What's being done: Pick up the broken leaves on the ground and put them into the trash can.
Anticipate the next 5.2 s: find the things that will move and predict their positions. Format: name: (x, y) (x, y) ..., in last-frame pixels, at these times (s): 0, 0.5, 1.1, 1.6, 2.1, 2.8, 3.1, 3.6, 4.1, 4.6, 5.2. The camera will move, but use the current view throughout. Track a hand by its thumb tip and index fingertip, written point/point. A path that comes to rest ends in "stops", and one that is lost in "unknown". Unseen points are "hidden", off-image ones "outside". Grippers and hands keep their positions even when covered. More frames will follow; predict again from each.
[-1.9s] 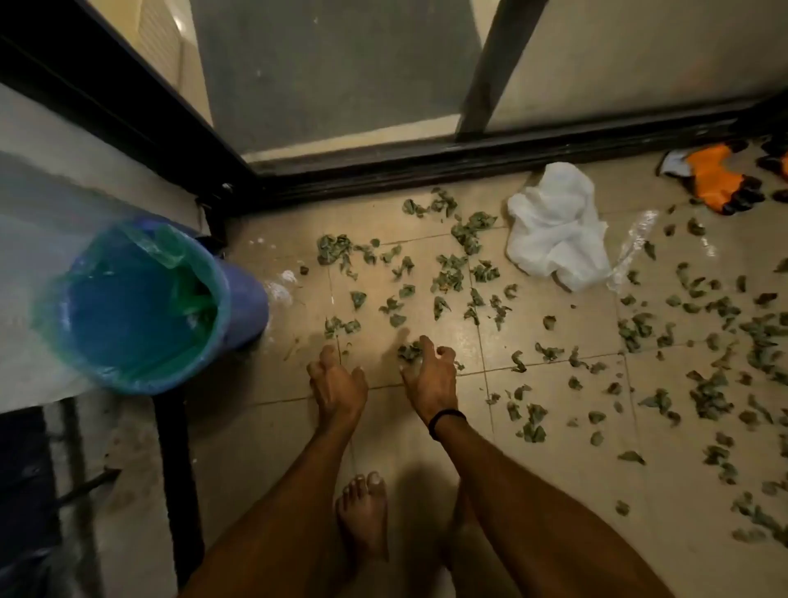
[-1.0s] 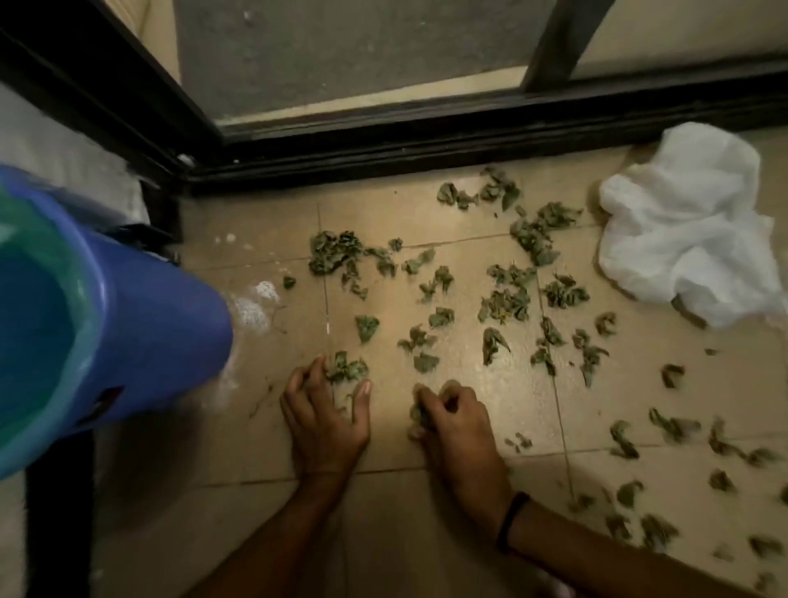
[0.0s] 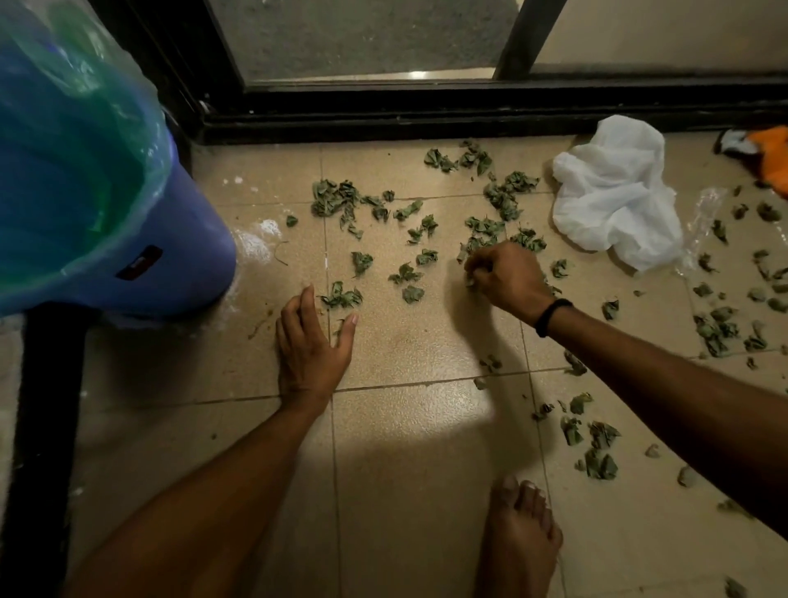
triangular green leaf: (361, 263) (361, 263) (361, 263) (360, 265) outside hidden hidden hidden hidden hidden hidden
large crumpled leaf clump: (334, 197) (334, 197) (334, 197) (334, 197) (334, 197) (334, 197) (334, 197) (333, 206) (385, 208) (370, 213) (179, 22)
left hand: (354, 319)/(307, 288) (360, 307)/(318, 281) (350, 269)/(345, 245) (357, 269)/(355, 258) outside outside (292, 226)/(295, 210) (321, 222)/(286, 177) (319, 225)/(325, 216) (355, 273)/(341, 250) (194, 164)/(185, 149)
right hand: (482, 269)/(468, 267) (456, 288)/(457, 287) (402, 292)/(399, 293) (402, 275)/(409, 262) (301, 91)/(300, 94) outside/(152, 16) (343, 190)/(353, 160) (348, 208)/(334, 195) (393, 226)/(392, 206) (373, 210)/(372, 214) outside

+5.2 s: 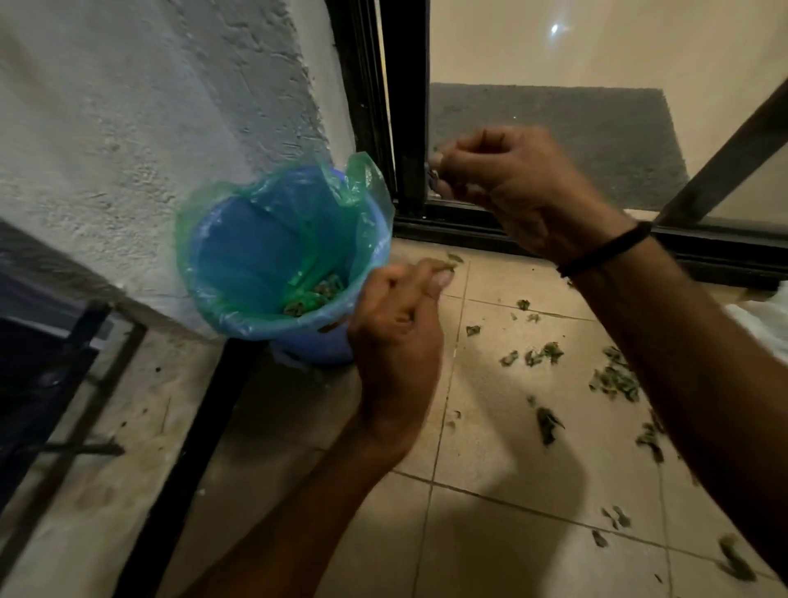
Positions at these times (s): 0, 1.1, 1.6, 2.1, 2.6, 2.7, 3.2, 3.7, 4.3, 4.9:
left hand: (422, 271)/(419, 259) (429, 341)/(427, 317) (459, 322)/(458, 321) (494, 332)/(492, 295) (536, 324)/(534, 297) (537, 325)/(541, 307) (515, 349)/(517, 343) (391, 171)/(400, 162) (384, 230)/(381, 210) (442, 362)/(444, 347)
right hand: (436, 164)/(434, 164) (486, 358)/(477, 329) (522, 337)/(517, 328) (530, 368)/(534, 347) (563, 373)/(557, 368) (562, 390)/(554, 381) (542, 430)/(539, 431) (489, 235)/(479, 225) (472, 177)/(465, 171) (505, 319)/(502, 324)

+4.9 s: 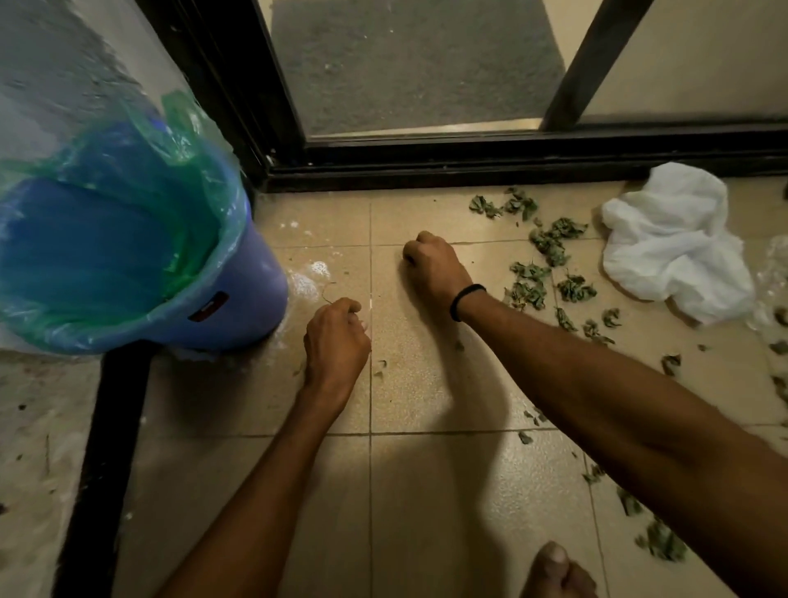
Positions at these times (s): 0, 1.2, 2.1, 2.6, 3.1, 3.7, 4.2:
broad bunch of broken leaves: (527, 285) (527, 304) (72, 88) hidden hidden hidden hidden
left hand: (354, 317)/(355, 301) (524, 296)/(526, 293) (38, 124)/(38, 132) (183, 171)/(170, 144) (487, 369)/(484, 328) (450, 329)/(487, 285) (459, 365)/(466, 343)
right hand: (413, 258)/(412, 264) (548, 335)/(550, 332) (148, 122)/(140, 115) (313, 159)/(303, 147) (576, 392)/(580, 373) (532, 432)/(526, 433) (532, 409)/(519, 410)

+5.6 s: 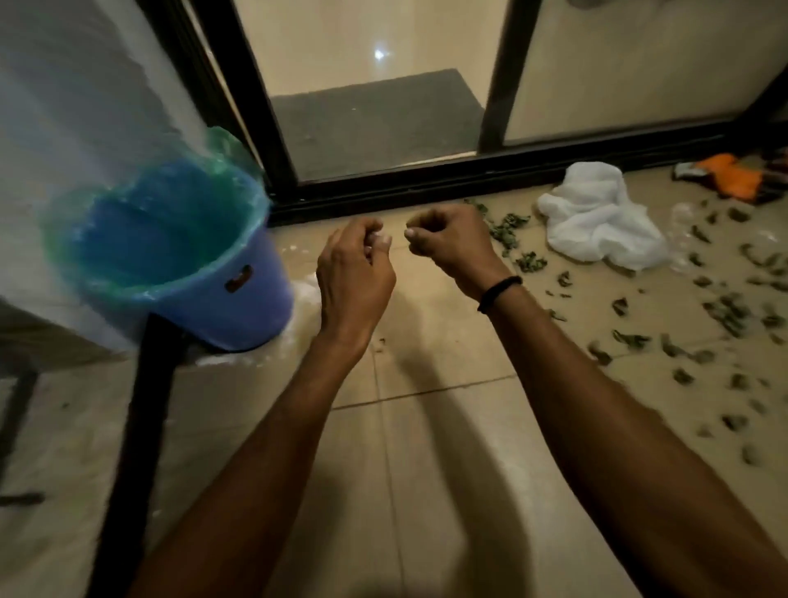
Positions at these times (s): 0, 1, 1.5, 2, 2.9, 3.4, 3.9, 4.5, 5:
dark green leaf bunch: hidden (563, 366) (466, 345) (500, 313) hidden hidden hidden hidden hidden
left hand: (384, 235)/(380, 224) (425, 371)/(423, 361) (409, 349)/(405, 329) (426, 307)/(419, 290) (295, 273)/(295, 263) (340, 360)/(339, 346) (327, 309)/(323, 291) (336, 304)/(341, 295) (105, 243)/(115, 234)
right hand: (405, 234)/(407, 230) (536, 381)/(560, 355) (462, 340)/(461, 335) (497, 305)/(494, 297) (333, 212)/(333, 206) (373, 351)/(380, 348) (411, 316)/(409, 322) (399, 302)/(399, 308) (184, 186)/(179, 191)

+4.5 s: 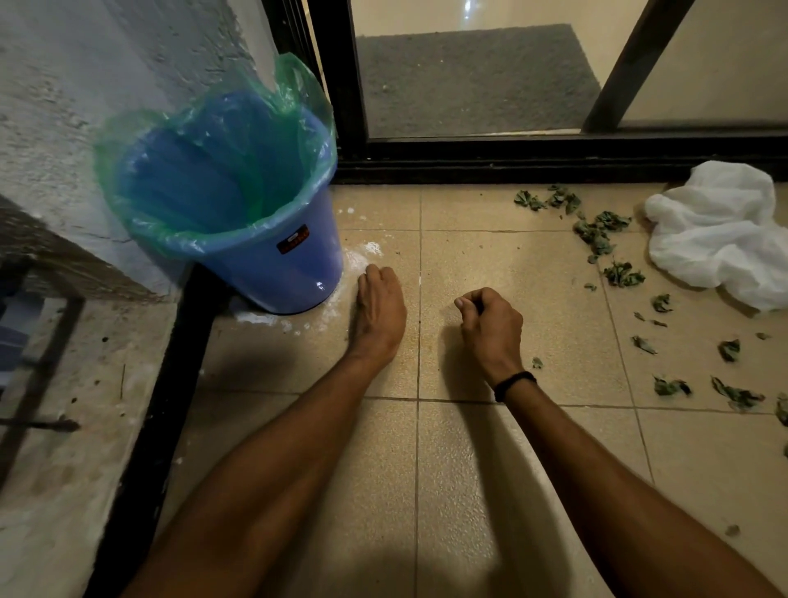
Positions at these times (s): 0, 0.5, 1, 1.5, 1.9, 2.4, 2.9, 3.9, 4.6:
left hand: (391, 284)/(397, 275) (155, 179)/(168, 170) (272, 186)/(264, 188) (507, 374)/(504, 348) (522, 375)/(526, 367) (405, 225)/(407, 213) (210, 146)/(189, 121) (707, 409)/(700, 400) (668, 356)/(663, 353)
right hand: (462, 296)/(460, 302) (248, 124)/(242, 129) (365, 201)/(372, 204) (565, 390)/(563, 378) (542, 365)/(539, 365) (455, 227)/(454, 235) (299, 127)/(308, 152) (746, 401)/(741, 397) (710, 341)/(704, 345)

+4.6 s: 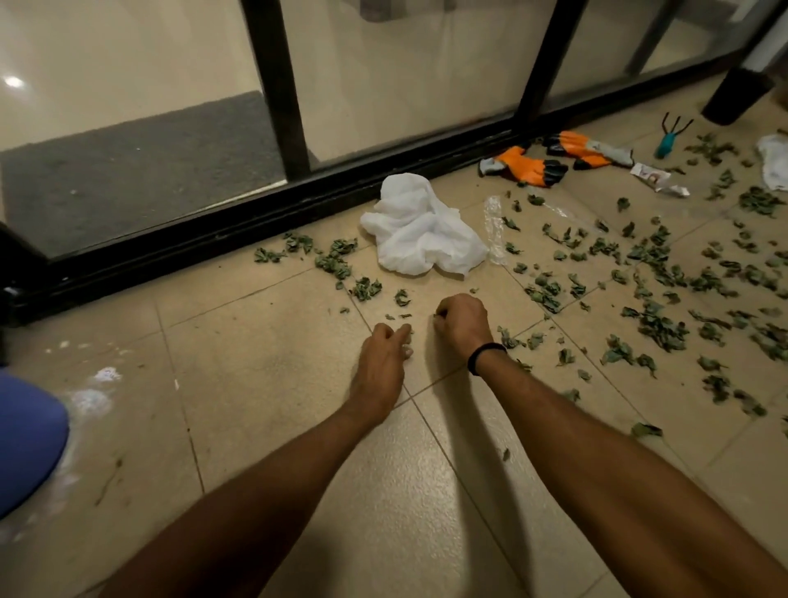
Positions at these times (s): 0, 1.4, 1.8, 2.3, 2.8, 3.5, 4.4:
left hand: (411, 344)/(411, 342) outside outside (241, 247)/(246, 233) (332, 272)/(331, 265) (244, 281)/(246, 279) outside
right hand: (439, 315)/(440, 318) (56, 250)/(59, 245) outside (318, 300)/(326, 297) (355, 270)/(352, 270) (337, 255)/(332, 253) outside

